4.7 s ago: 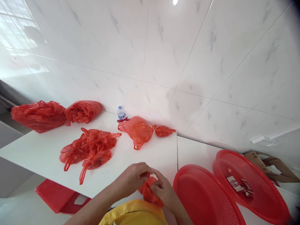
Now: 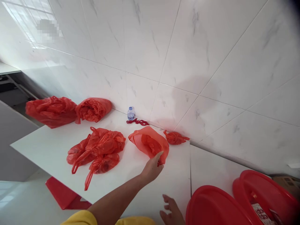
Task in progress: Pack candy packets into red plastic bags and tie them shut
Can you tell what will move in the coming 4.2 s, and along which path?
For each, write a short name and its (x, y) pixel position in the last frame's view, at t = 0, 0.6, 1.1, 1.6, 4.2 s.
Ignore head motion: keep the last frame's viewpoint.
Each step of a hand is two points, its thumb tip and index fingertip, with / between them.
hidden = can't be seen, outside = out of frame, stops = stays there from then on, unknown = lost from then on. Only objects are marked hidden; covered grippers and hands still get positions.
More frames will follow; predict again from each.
red plastic bag holding spare bags: (150, 143) (157, 164) (158, 162) (175, 169) (150, 141)
round red plastic basket: (217, 207) (217, 207) (217, 207) outside outside
left hand: (162, 167)/(162, 153) (144, 175)/(149, 167) (140, 156)/(138, 148) (164, 154)/(155, 157) (178, 204)/(180, 168)
right hand: (161, 211)/(162, 197) (176, 188)/(171, 192) (187, 213)/(183, 203) outside (229, 209)/(199, 193)

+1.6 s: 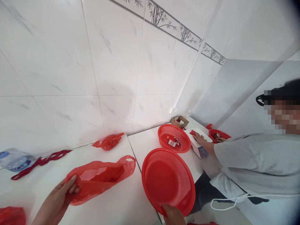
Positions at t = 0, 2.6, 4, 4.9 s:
red plastic bag holding spare bags: (99, 178) (43, 183) stops
red plastic bag: hidden (135, 186) (90, 216) outside
left hand: (79, 176)/(68, 190) (115, 203)/(107, 171) (77, 213)/(88, 191) outside/(47, 216)
right hand: (165, 219)/(158, 207) (141, 166)/(127, 175) (102, 208)/(90, 199) outside

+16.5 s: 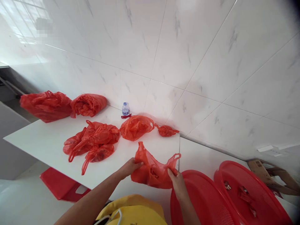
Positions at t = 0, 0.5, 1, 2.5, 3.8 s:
red plastic bag: (153, 171) (157, 180) (153, 183) (151, 180) (164, 173)
right hand: (167, 169)/(166, 171) (187, 167)/(185, 177) (160, 172)/(164, 158) (157, 171)/(156, 164) unknown

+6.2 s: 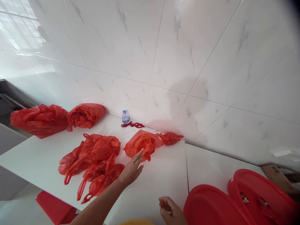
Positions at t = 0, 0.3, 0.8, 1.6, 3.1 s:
red plastic bag: (146, 148) (157, 172) (170, 181) (165, 180) (162, 199)
left hand: (141, 166)/(147, 153) (153, 206)/(166, 195) (162, 188)/(160, 176) (139, 164)/(140, 163) (145, 178)/(143, 181)
right hand: (160, 203)/(159, 196) (164, 181)/(163, 174) (171, 190)/(169, 188) (193, 199)/(192, 198) unknown

